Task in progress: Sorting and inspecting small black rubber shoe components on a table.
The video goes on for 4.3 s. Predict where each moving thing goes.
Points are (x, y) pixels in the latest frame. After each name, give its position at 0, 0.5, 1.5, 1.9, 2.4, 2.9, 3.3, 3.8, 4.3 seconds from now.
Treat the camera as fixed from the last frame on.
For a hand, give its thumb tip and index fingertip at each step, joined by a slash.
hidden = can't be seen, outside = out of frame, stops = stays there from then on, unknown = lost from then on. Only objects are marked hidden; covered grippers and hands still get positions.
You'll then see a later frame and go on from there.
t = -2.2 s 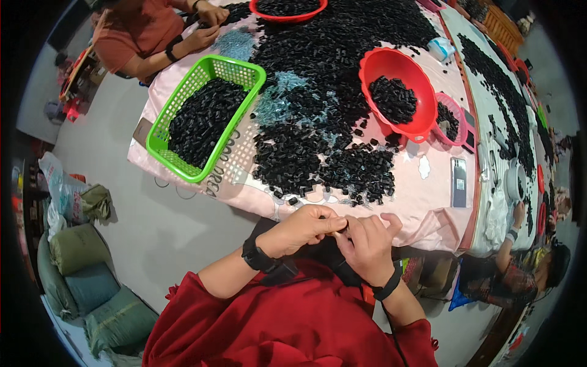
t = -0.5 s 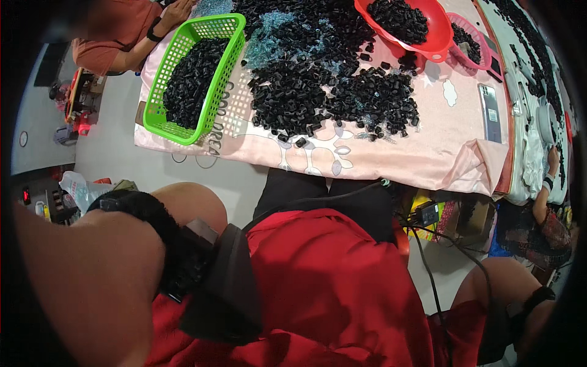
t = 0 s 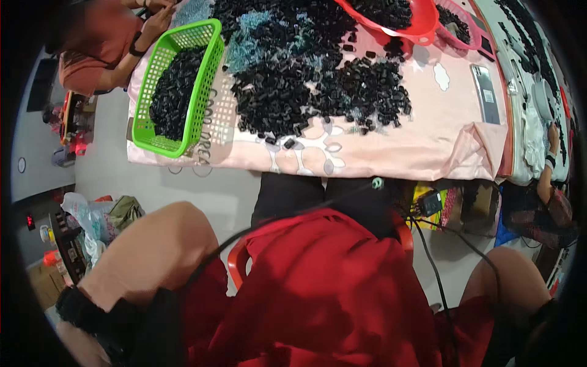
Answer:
red scalloped plastic bowl: (389, 11) (389, 11) (389, 11) (389, 11) (389, 11) (389, 11) outside (369, 13) (362, 14)

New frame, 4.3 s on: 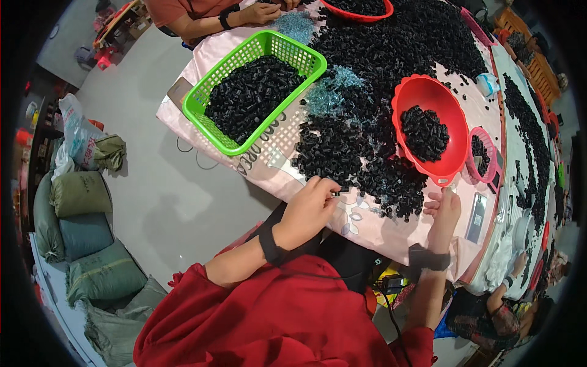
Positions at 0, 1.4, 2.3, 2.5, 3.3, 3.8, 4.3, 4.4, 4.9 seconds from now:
small black rubber shell: hidden (363, 210) (359, 212) (361, 215) (371, 232) stops
left hand: (334, 200)/(335, 190) (369, 214)/(369, 210) (368, 214)/(365, 214) (368, 219)/(370, 218) (369, 230)/(379, 227) (367, 232)/(375, 230) stops
right hand: (445, 187)/(437, 190) (381, 211)/(376, 211) (377, 216)/(376, 214) (385, 216)/(383, 216) (386, 237)/(388, 230) (378, 239)/(380, 231) (376, 241)/(378, 229) stops

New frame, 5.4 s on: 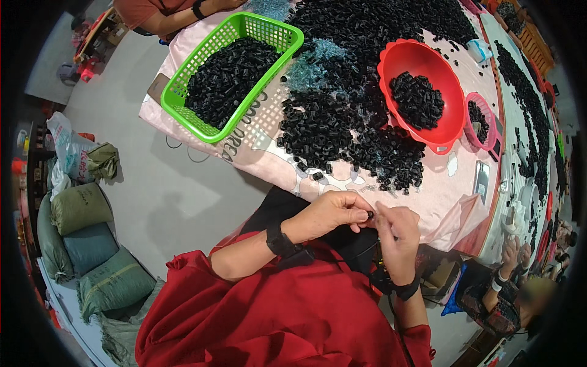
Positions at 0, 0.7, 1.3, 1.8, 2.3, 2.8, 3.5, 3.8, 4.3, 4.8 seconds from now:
small black rubber shell: (371, 215) (369, 234) (370, 215) (367, 217) (383, 223) stops
small black insert: hidden hidden (405, 207) (390, 223) (402, 224) (389, 218) (389, 218) (384, 220) (382, 218) hidden
left hand: (365, 212)/(371, 212) (366, 233)/(370, 234) (367, 216)/(371, 216) (364, 216)/(368, 217) (377, 221)/(386, 220) (373, 220)/(381, 216) (372, 221)/(380, 217) (372, 221)/(379, 217) stops
right hand: (381, 218)/(380, 204) (390, 194)/(393, 189) (403, 208)/(408, 204) (385, 225)/(388, 221) (401, 226)/(404, 215) (389, 222)/(394, 209) (391, 221)/(395, 211) (386, 222)/(390, 212) (383, 225)/(390, 209) (371, 232)/(386, 210)

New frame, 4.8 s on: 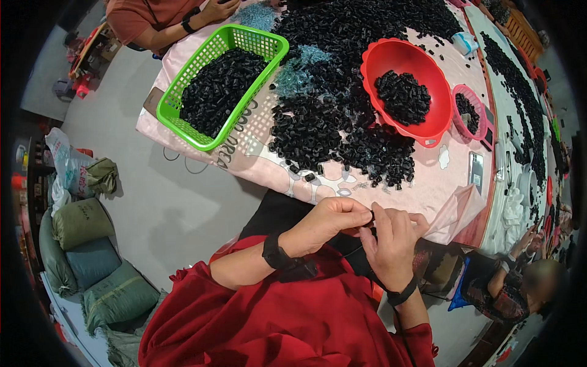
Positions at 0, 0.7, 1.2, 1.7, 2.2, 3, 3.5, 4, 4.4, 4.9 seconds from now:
gray-blue smartphone: (475, 176) (475, 176) (475, 176) (475, 176) (476, 176) (478, 209) (475, 214) stops
small black rubber shell: (372, 217) (370, 218) (363, 211) (364, 209) (361, 207) (356, 207) (353, 208) hidden hidden hidden
left hand: (366, 214)/(372, 217) (367, 214)/(367, 226) (360, 211)/(361, 217) (363, 205)/(369, 207) (359, 200)/(364, 202) (361, 203)/(365, 206) (351, 201)/(360, 203) (348, 178)/(341, 177) (348, 175)/(340, 170) (351, 174)/(351, 166)
right hand: (365, 229)/(377, 205) (360, 230)/(375, 211) (410, 203)/(423, 184) (463, 222)/(467, 222) (463, 184)/(483, 185) (467, 215)/(483, 220) (464, 211)/(474, 206) (383, 194)/(385, 180) (382, 198)/(381, 183) (379, 185)/(372, 166)

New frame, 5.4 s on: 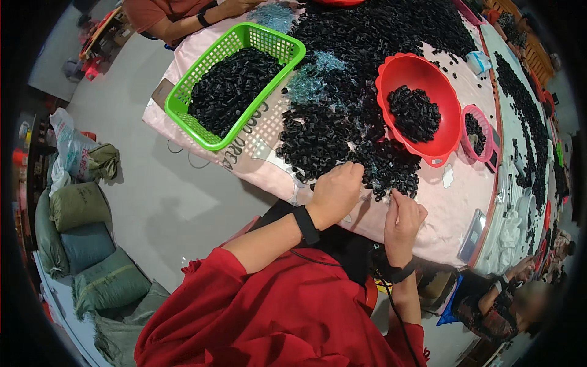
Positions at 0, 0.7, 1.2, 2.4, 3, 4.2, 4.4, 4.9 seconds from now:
small black rubber shell: hidden (355, 215) (355, 216) (360, 222) (365, 220) (356, 220) (356, 238) (353, 227)
left hand: (358, 181)/(358, 174) (352, 210)/(355, 212) (350, 212)/(361, 213) (357, 218)/(368, 217) (361, 221)/(368, 215) (356, 221)/(360, 215) (351, 236)/(357, 233) (349, 232)/(356, 228)
right hand: (394, 204)/(394, 193) (375, 205)/(376, 200) (383, 207)/(382, 194) (377, 223)/(378, 216) (376, 226)/(378, 218) (368, 228)/(363, 211) (369, 212)/(365, 197) (367, 202)/(369, 193)

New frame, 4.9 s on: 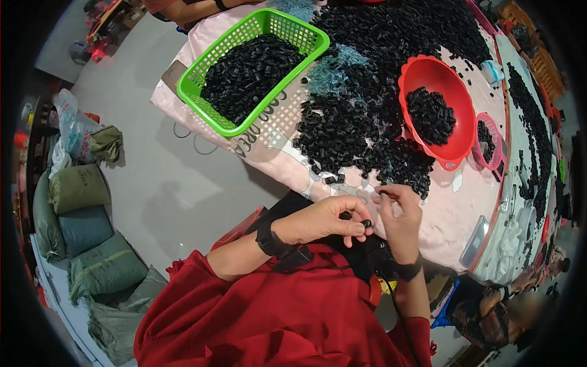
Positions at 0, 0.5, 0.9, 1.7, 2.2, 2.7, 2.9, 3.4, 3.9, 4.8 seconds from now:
small black rubber shell: (367, 224) (378, 219) (378, 219) (379, 219) (384, 220) (383, 220) (382, 224) (374, 222) (361, 200) hidden
small black insert: (382, 193) (394, 219) (387, 217) (384, 217) hidden hidden hidden hidden hidden hidden
left hand: (363, 229)/(370, 225) (376, 221)/(381, 217) (374, 224)/(379, 217) (375, 224)/(375, 219) (379, 220)/(379, 223) (380, 220)/(377, 225) (379, 222)/(373, 232) (374, 220)/(374, 226) (357, 187)/(370, 202) (457, 124)/(448, 126)
right hand: (381, 200)/(384, 191) (396, 223)/(397, 212) (390, 221)/(390, 213) (385, 226)/(387, 213) (376, 232)/(390, 213) (376, 231)/(388, 214) (377, 231)/(388, 219) (375, 230)/(385, 216) (401, 206)/(402, 197) (420, 220)/(422, 210)

